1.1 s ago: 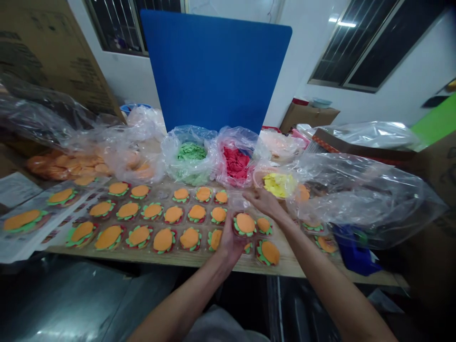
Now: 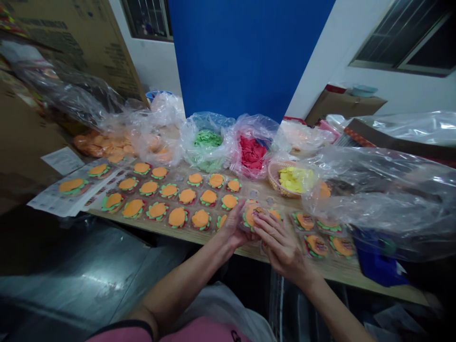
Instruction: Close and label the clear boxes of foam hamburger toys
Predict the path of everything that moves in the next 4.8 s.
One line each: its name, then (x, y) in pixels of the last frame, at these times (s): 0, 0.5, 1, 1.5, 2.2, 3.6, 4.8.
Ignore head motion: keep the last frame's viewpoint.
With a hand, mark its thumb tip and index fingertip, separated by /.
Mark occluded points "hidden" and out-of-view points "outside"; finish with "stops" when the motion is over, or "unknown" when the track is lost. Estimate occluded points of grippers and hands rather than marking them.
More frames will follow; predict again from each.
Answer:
foam hamburger in clear box: (252, 216) (254, 218) (255, 217) (266, 236) (264, 239) (264, 264) (265, 267)
left hand: (245, 202)/(258, 210) (250, 205)/(259, 209) (255, 218)/(257, 210) (269, 244)/(273, 229) (267, 248)/(263, 231) (272, 270)/(265, 259) unknown
right hand: (269, 242)/(252, 227) (263, 250)/(260, 233) (278, 237)/(276, 225) (279, 228)/(278, 234) (278, 227)/(278, 233) (261, 243)/(264, 250) (264, 249)/(264, 255)

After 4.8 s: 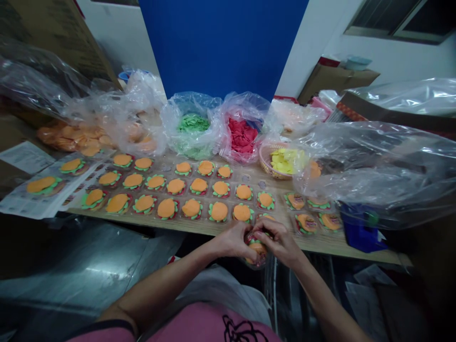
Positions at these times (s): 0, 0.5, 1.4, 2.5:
foam hamburger in clear box: (256, 250) (257, 234) (273, 247) (257, 204)
right hand: (254, 233)/(255, 238) (269, 220)/(267, 223) (324, 231)/(315, 226) (375, 246)/(378, 255)

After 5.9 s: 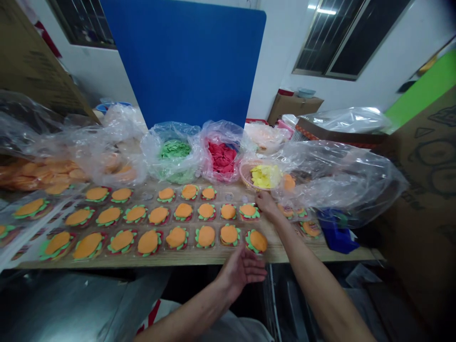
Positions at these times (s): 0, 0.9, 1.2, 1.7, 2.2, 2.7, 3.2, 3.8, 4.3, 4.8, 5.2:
foam hamburger in clear box: (249, 211) (226, 241) (224, 236) (226, 236) (225, 231) (227, 236) (234, 244) (241, 250) (242, 251) (246, 252) (247, 269)
left hand: (245, 242)/(254, 253) (216, 224)/(230, 227) (215, 220)/(228, 221) (219, 218)/(232, 222) (222, 218)/(227, 219) (225, 222)/(229, 221) (237, 244)/(238, 231) (247, 259)/(245, 242) (249, 261)/(246, 247) (251, 264)/(246, 246) (253, 278)/(250, 262)
right hand: (254, 199)/(253, 202) (240, 211)/(235, 200) (245, 236)/(224, 227) (248, 245)/(230, 238) (246, 260)/(233, 246) (243, 256)/(231, 243) (250, 231)/(247, 226) (249, 235)/(247, 235) (251, 236)/(252, 241) (253, 235)/(255, 241) (242, 253)/(244, 255)

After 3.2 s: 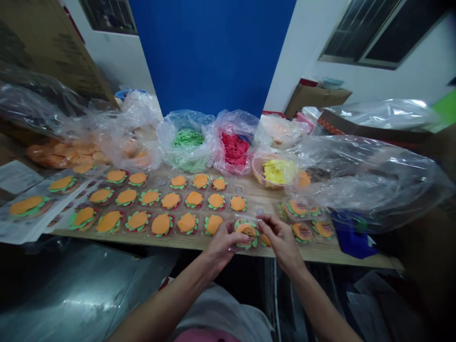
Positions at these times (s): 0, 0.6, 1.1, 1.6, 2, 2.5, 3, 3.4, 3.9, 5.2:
foam hamburger in clear box: (247, 235) (252, 242) (254, 243) (258, 244) (258, 261) (258, 266) (259, 247) (258, 255) (261, 262) (263, 247)
left hand: (250, 236)/(250, 223) (258, 251)/(257, 234) (260, 253)/(257, 240) (262, 256)/(257, 238) (263, 270)/(260, 255) (259, 271)/(251, 259) (268, 259)/(262, 239) (268, 271)/(263, 253) (268, 277)/(265, 259) (264, 235)/(265, 233)
right hand: (263, 224)/(260, 219) (262, 228)/(259, 228) (263, 229)/(264, 234) (265, 228)/(267, 235) (253, 244)/(255, 247) (253, 244)/(258, 250) (271, 232)/(272, 238) (261, 245)/(262, 248) (265, 244)/(266, 251) (374, 242)/(375, 247)

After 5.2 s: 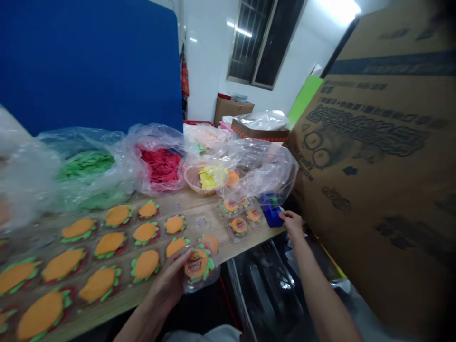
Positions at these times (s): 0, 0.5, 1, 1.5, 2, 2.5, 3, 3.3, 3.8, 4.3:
foam hamburger in clear box: (197, 266) (189, 248) (185, 246) (179, 246) (172, 224) (191, 202) (198, 205) stops
foam hamburger in clear box: (209, 245) (209, 245) (209, 245) (209, 245) (205, 247) (213, 245) (225, 263) (227, 266) (191, 248) (181, 264)
left hand: (195, 253)/(198, 250) (185, 238)/(186, 238) (180, 239)/(183, 235) (173, 240)/(176, 236) (170, 218)/(163, 214) (196, 199)/(187, 198) (202, 202)/(195, 199) (201, 201)/(199, 200) (173, 240)/(186, 233) (166, 247)/(183, 247)
right hand: (280, 213)/(282, 216) (279, 225)/(283, 230) (194, 255)/(199, 263) (189, 256)/(192, 263) (197, 261)/(209, 227) (210, 262)/(217, 232) (223, 274)/(228, 239) (223, 277)/(231, 238) (183, 269)/(199, 223) (195, 223)/(191, 215)

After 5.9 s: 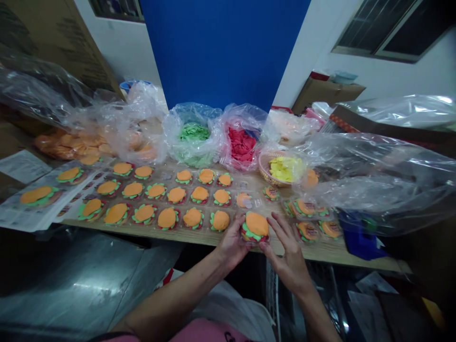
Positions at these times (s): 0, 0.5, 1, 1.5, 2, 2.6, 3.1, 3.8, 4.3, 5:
foam hamburger in clear box: (255, 227) (257, 229) (255, 232) (254, 231) (248, 229) (244, 229) (246, 228) (259, 240) (261, 249) (262, 246)
left hand: (246, 216)/(254, 216) (247, 215)/(260, 217) (242, 211)/(257, 217) (241, 211)/(257, 217) (235, 209)/(255, 219) (233, 209)/(249, 217) (233, 206)/(252, 217) (267, 246)/(268, 234) (268, 254)/(267, 241) (266, 248)/(262, 238)
right hand: (263, 239)/(267, 218) (267, 241)/(268, 225) (262, 232)/(260, 212) (257, 240)/(250, 218) (268, 189)/(264, 192) (272, 189)/(269, 194) (257, 246)/(252, 217) (272, 227)/(272, 238) (273, 230)/(268, 231) (275, 230)/(275, 239)

